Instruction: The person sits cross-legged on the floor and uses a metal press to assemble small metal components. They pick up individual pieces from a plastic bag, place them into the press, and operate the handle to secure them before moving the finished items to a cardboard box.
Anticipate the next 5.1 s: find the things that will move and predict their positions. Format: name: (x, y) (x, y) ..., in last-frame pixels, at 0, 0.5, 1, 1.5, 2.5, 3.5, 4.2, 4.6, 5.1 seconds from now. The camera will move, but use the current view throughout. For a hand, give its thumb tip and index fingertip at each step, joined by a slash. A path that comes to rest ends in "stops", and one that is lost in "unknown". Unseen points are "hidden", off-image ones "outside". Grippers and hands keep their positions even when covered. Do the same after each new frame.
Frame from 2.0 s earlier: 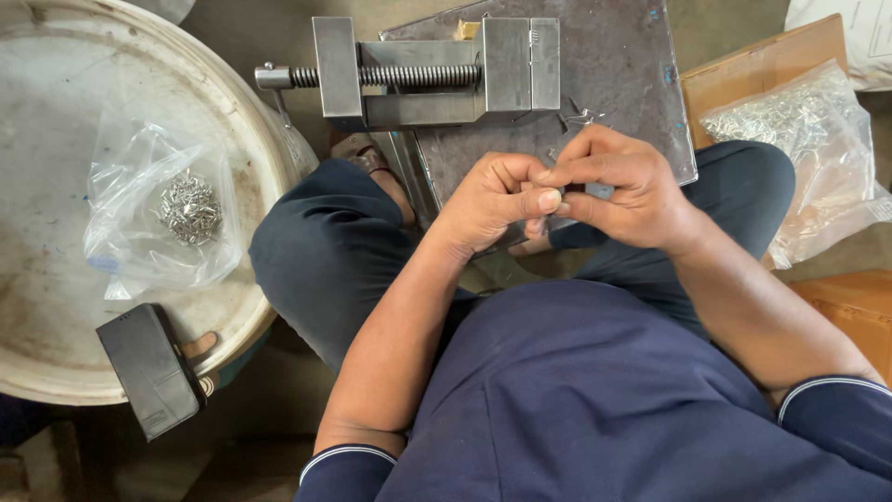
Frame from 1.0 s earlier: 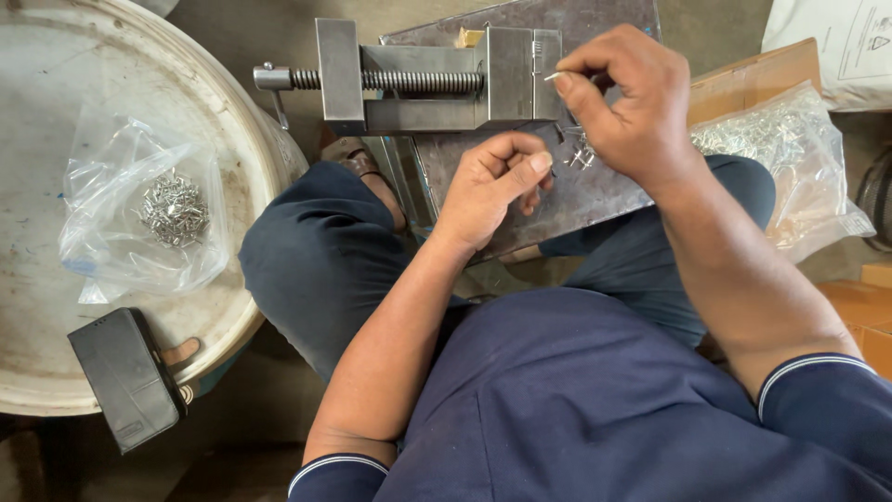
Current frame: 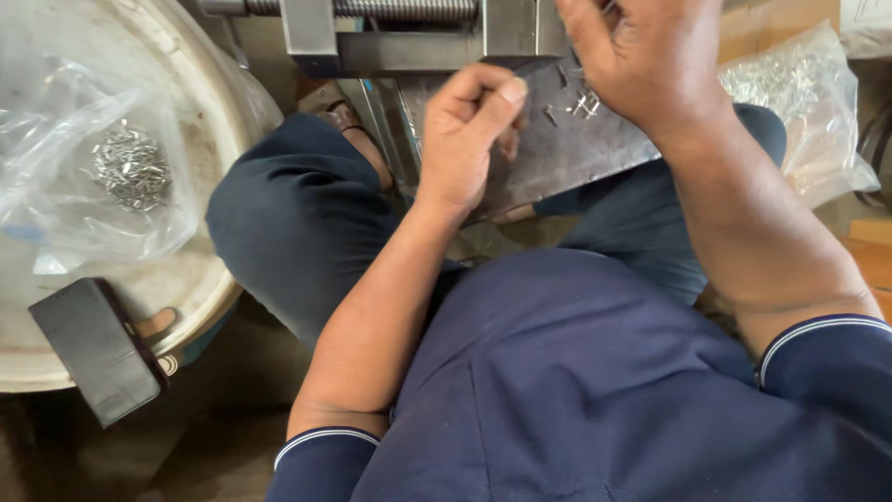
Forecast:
small silver metal pin: hidden (551, 110) (553, 108) (556, 107) outside hidden hidden hidden hidden
small silver metal pin: hidden hidden hidden hidden hidden (563, 119) (553, 4) (540, 1) outside
left hand: (510, 90)/(514, 95) (506, 94)/(505, 104) (554, 121)/(542, 113) (551, 117)/(563, 124) (564, 130)/(559, 116) (550, 121)/(542, 96) (546, 117)/(543, 115) (552, 123)/(544, 119) (556, 126)/(549, 119)
right hand: (571, 0)/(584, 13) (549, 118)/(553, 103) (563, 97)/(570, 88) (574, 107)/(572, 97) outside (567, 120)/(573, 114) (571, 6)/(580, 3) outside/(564, 3) outside

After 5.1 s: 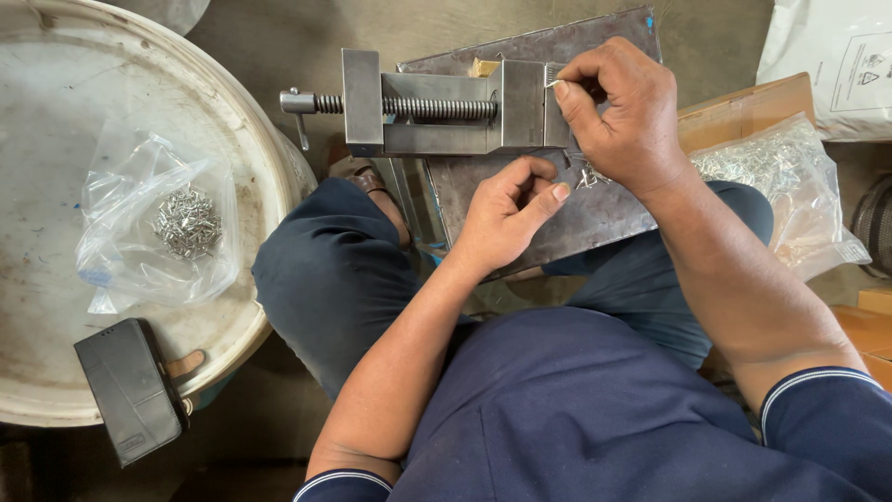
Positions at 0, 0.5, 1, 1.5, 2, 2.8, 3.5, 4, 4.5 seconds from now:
small silver metal pin: hidden hidden hidden (598, 164) (587, 178) (565, 191) (556, 96) hidden hidden
left hand: (564, 192)/(557, 185) (567, 187)/(558, 180) (549, 175)/(543, 171) (561, 188)/(553, 184) (575, 198)/(568, 169) (567, 204)/(553, 210) (557, 200)/(554, 200) (549, 191)/(547, 190) (541, 189)/(536, 190)
right hand: (563, 84)/(572, 87) (568, 87)/(571, 85) (621, 162)/(618, 155) (602, 175)/(603, 164) (593, 179)/(596, 177) (573, 189)/(570, 183) (570, 93)/(579, 96) (586, 101)/(589, 94) (568, 173)/(574, 170)

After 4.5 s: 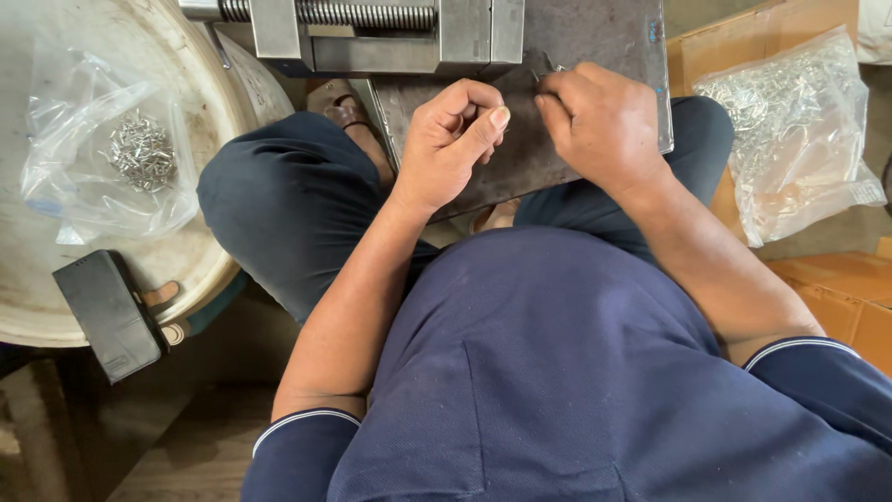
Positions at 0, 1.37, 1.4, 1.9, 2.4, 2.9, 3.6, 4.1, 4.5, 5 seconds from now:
small silver metal pin: hidden hidden hidden hidden (497, 136) (503, 130) (510, 122) (507, 6) (508, 2) (499, 18)
left hand: (502, 114)/(499, 117) (512, 124)/(516, 124) (512, 125)/(516, 125) (516, 125)/(518, 126) (445, 96)/(466, 113) (444, 95)/(470, 106) (493, 120)/(506, 144) (509, 133)/(514, 133) stops
right hand: (541, 97)/(547, 93) outside outside outside (540, 81)/(546, 76) (501, 143)/(508, 135) (521, 125)/(525, 115) (532, 5)/(537, 7) (528, 2)/(533, 3) (527, 6)/outside

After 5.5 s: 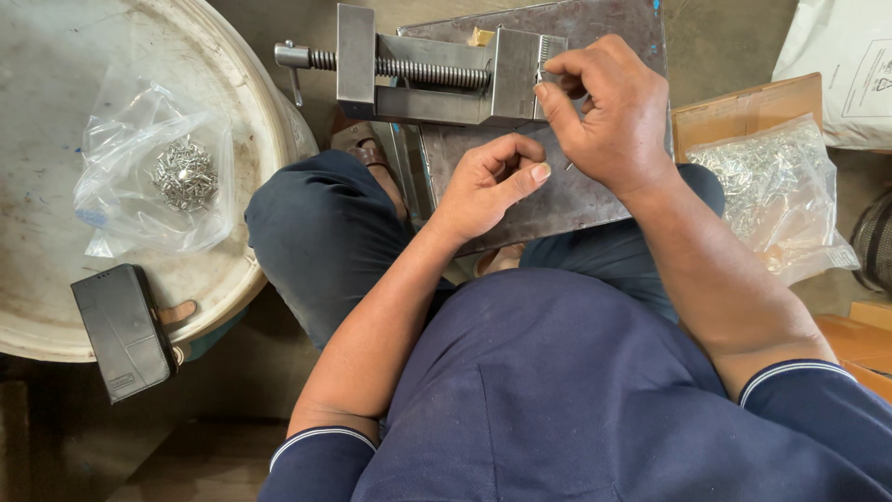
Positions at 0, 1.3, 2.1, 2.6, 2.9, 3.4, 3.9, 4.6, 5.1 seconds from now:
small silver metal pin: hidden (570, 150) (491, 165) (442, 174) (469, 144) (529, 80) (527, 63) hidden hidden
left hand: (544, 172)/(541, 171) (523, 161)/(524, 157) (440, 190)/(444, 183) (412, 173)/(423, 186) (441, 172)/(457, 175) (507, 157)/(511, 136) (521, 161)/(527, 145) (504, 158)/(510, 142) (506, 159)/(511, 144)
right hand: (546, 85)/(555, 72) (562, 157)/(570, 142) (497, 186)/(499, 183) (484, 191)/(482, 182) (488, 186)/(487, 171) (545, 78)/(550, 77) (543, 62)/(547, 62) (582, 108)/(582, 102) (551, 129)/(560, 127)

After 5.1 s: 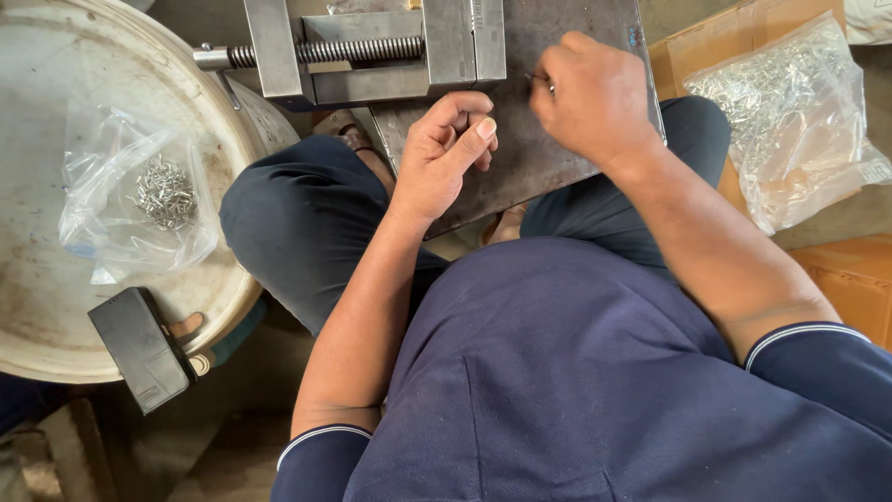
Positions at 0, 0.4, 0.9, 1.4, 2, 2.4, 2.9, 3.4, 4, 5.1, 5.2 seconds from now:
small silver metal pin: hidden hidden hidden (522, 135) (500, 120) (480, 20) (482, 25) hidden hidden hidden hidden
left hand: (487, 125)/(492, 107) (487, 124)/(490, 108) (485, 126)/(488, 112) (502, 137)/(498, 116) (488, 129)/(501, 129) (498, 137)/(504, 125) (506, 141)/(508, 129) (494, 133)/(498, 120) (498, 135)/(500, 122) (511, 141)/(513, 131) (512, 142)/(512, 130)
right hand: (536, 82)/(546, 78) (521, 121)/(526, 116) (549, 135)/(551, 123) (532, 139)/(539, 138) (513, 110)/(518, 104) (501, 18)/(506, 18) (498, 23)/(502, 20) (546, 86)/(548, 78) (532, 109)/(541, 105) (511, 47)/(519, 46) (504, 38)/(510, 37)

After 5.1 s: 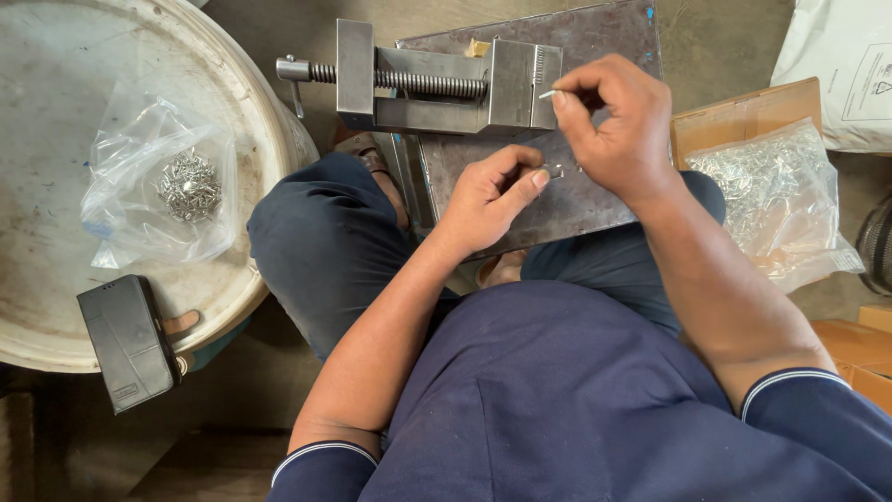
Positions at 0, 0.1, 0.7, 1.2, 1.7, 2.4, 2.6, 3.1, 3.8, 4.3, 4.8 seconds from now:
small silver metal pin: (548, 93) (540, 86) (543, 81) (545, 80) (531, 108) hidden hidden hidden hidden hidden hidden
small silver metal pin: hidden hidden hidden hidden hidden (547, 171) (554, 162) (552, 174) (539, 100) (538, 97) hidden
right hand: (559, 95)/(567, 96) (555, 86)/(560, 87) (554, 79)/(561, 82) (555, 79)/(562, 82) (546, 108)/(548, 106) (564, 172)/(566, 163) (557, 167)/(562, 157) (564, 168)/(561, 175) (557, 96)/(558, 95) (554, 96)/(553, 95) (574, 151)/(574, 142)

